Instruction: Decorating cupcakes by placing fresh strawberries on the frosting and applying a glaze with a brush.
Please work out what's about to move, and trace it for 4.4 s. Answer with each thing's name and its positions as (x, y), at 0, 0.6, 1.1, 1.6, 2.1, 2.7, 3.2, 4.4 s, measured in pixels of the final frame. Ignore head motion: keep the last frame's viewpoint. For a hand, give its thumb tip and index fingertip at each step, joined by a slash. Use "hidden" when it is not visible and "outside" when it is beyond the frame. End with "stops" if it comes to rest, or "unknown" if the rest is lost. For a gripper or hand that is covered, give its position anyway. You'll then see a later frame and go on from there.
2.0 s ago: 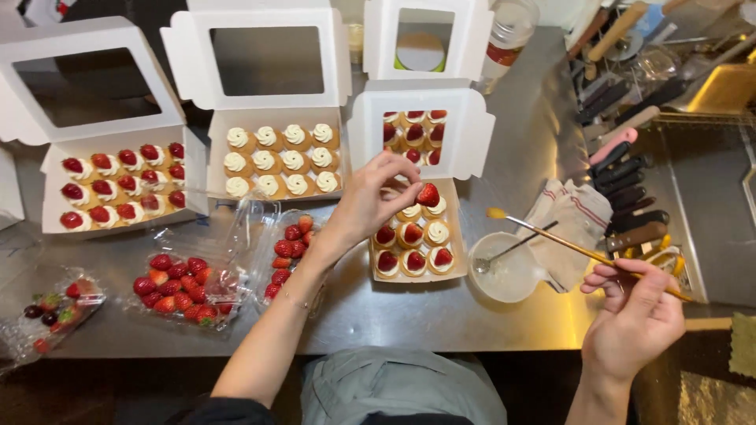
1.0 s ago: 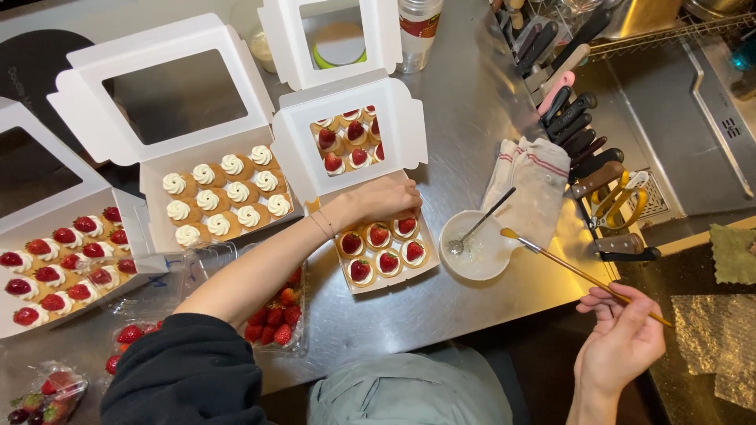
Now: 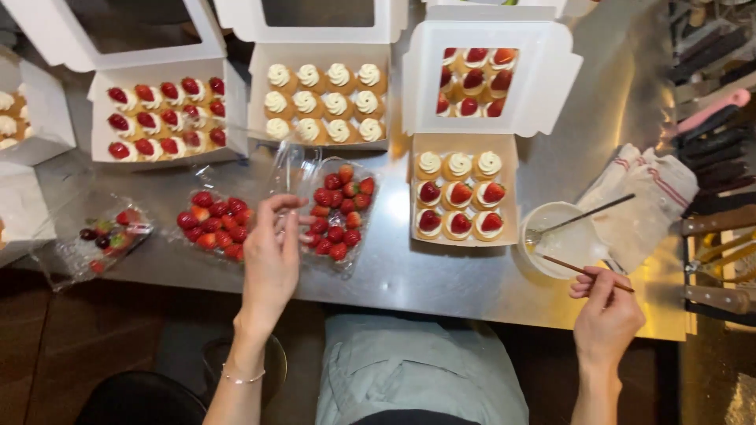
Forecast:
long wooden glaze brush: (581, 272) (677, 253) (610, 229) (448, 204) (385, 205) (382, 215) (376, 197) (276, 171)
left hand: (294, 216)/(298, 205) (310, 234)/(310, 219) (337, 271)/(328, 256) (175, 226)/(168, 212) (210, 229)/(212, 207) (264, 236)/(263, 213) (263, 237)/(253, 220) (238, 254)/(247, 230)
right hand: (609, 272)/(585, 277) (688, 304)/(683, 298) (627, 264)/(618, 262) (464, 227)/(454, 230) (404, 230)/(393, 229) (400, 241)/(392, 240) (401, 221)/(387, 220) (325, 198)/(309, 189)

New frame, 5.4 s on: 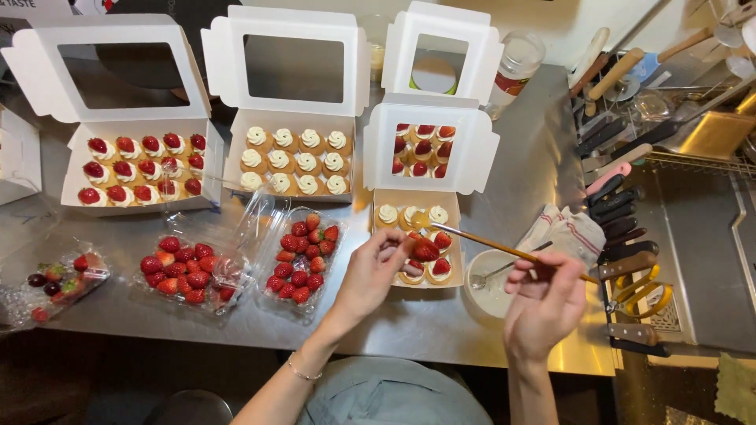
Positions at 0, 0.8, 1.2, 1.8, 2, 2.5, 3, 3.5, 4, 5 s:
long wooden glaze brush: (508, 249) (510, 246) (483, 259) (476, 252) (480, 249) (495, 223) (494, 221) (565, 236) (579, 259) (601, 268)
red strawberry: (423, 248) (405, 207) (397, 203) (393, 200) (388, 197) (385, 194) (393, 198) (411, 189) (391, 213) (392, 218)
left hand: (412, 245)/(414, 246) (398, 208)/(398, 203) (388, 200)/(387, 199) (384, 196)/(383, 195) (377, 196)/(376, 192) (375, 190)/(374, 188) (384, 194)/(384, 188) (414, 184)/(410, 182) (400, 206)/(393, 203) (394, 204)/(393, 203)
right hand: (573, 265)/(541, 262) (567, 265)/(536, 257) (512, 288)/(496, 273) (519, 283)/(490, 266) (520, 269)/(495, 261) (549, 222)/(520, 228) (547, 222)/(516, 226) (624, 250)/(593, 247) (632, 276)/(601, 271) (654, 289)/(627, 281)

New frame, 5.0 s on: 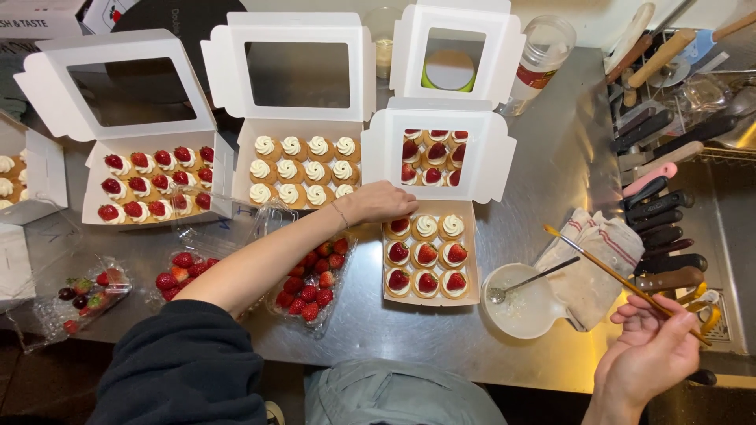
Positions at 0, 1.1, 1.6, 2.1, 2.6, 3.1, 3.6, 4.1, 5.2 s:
long wooden glaze brush: (626, 284) (112, 304) (140, 344) (205, 349) (573, 326) (525, 308) (620, 264) (408, 246) (384, 235)
left hand: (401, 209)/(400, 209) outside outside outside (232, 394)/(229, 369) (225, 349)/(220, 335) (150, 342)/(147, 335) (216, 290)/(205, 273) (165, 280)/(153, 265)
right hand: (688, 312)/(656, 300) (177, 255)/(161, 278) (199, 296)/(175, 315) (263, 334)/(249, 342) (614, 337)/(592, 332) (544, 314)/(532, 311) (690, 273)/(660, 272) (445, 236)/(432, 244) (421, 232)/(405, 239)

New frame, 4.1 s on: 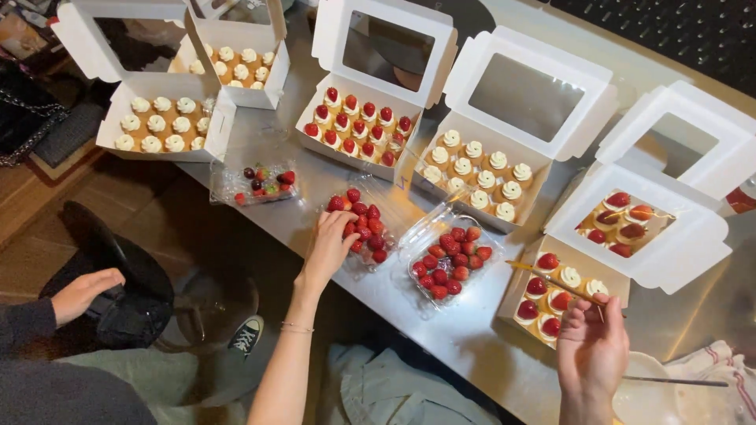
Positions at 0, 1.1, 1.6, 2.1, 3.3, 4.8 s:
long wooden glaze brush: (567, 289) (554, 268) (555, 265) (547, 265) (563, 277) (603, 271)
left hand: (359, 235)/(357, 217) (328, 206)/(326, 189) (372, 234)/(368, 216) (358, 215)/(340, 213) (357, 226)/(351, 210) (443, 225)/(457, 215)
right hand: (614, 299)/(598, 300) (599, 283)/(579, 282) (600, 278)/(580, 278) (593, 278)/(572, 276) (614, 300)/(594, 296) (669, 311)/(643, 295)

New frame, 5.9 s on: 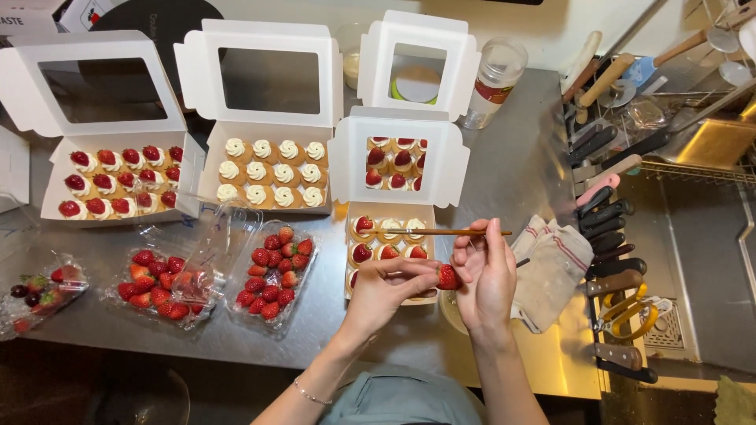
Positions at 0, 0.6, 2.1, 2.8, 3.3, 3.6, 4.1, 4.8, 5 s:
long wooden glaze brush: (435, 231) (505, 243) (438, 263) (490, 242) (485, 242) (483, 234) (559, 280) (605, 332) (609, 335)
red strawberry: (446, 277) (404, 236) (368, 208) (369, 207) (376, 207) (385, 207) (402, 206) (393, 226) (394, 227)
left hand: (438, 279)/(432, 270) (394, 235)/(394, 231) (366, 204)/(368, 206) (369, 207)/(373, 201) (373, 204)/(376, 200) (380, 204)/(385, 200) (404, 199)/(400, 202) (401, 219)/(397, 221) (400, 219)/(398, 223)
right hand: (497, 222)/(473, 225) (574, 258)/(539, 250) (466, 289)/(449, 276) (538, 241)/(512, 246) (533, 244)/(507, 248) (537, 242)/(507, 240) (614, 298)/(583, 291) (658, 362)/(629, 349) (660, 364)/(632, 350)

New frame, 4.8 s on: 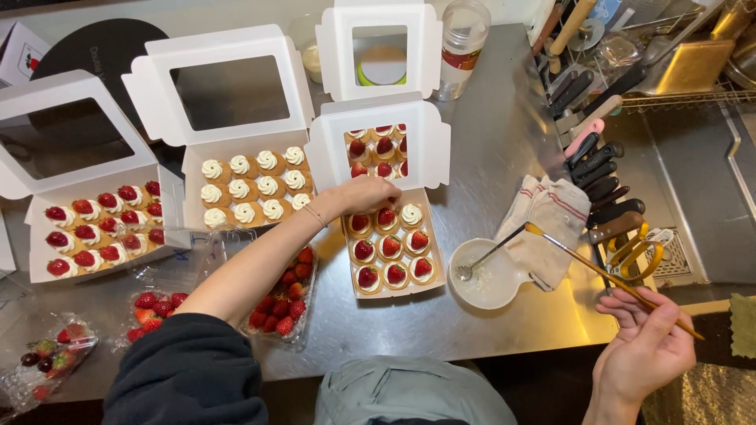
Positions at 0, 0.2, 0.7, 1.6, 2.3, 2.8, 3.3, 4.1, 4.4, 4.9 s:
long wooden glaze brush: (612, 280) (616, 282) (601, 289) (518, 286) (354, 261) (312, 279) (302, 291) (294, 291) (310, 293) (329, 269)
left hand: (392, 206)/(388, 210) (391, 207)/(389, 211) (392, 211)/(387, 208) (330, 297)/(340, 282) (187, 314)/(163, 303) (215, 326)/(202, 318) (186, 323)/(188, 313) (158, 325)/(185, 305) (170, 316)/(187, 302) (179, 357)/(185, 317)
right hand: (667, 299)/(637, 291) (670, 300)/(640, 291) (653, 306)/(628, 299) (537, 278)/(525, 285) (396, 268)/(377, 272) (348, 292)/(333, 291) (339, 306)/(324, 304) (330, 305)/(317, 301) (350, 311)/(334, 305) (382, 289)/(360, 286)

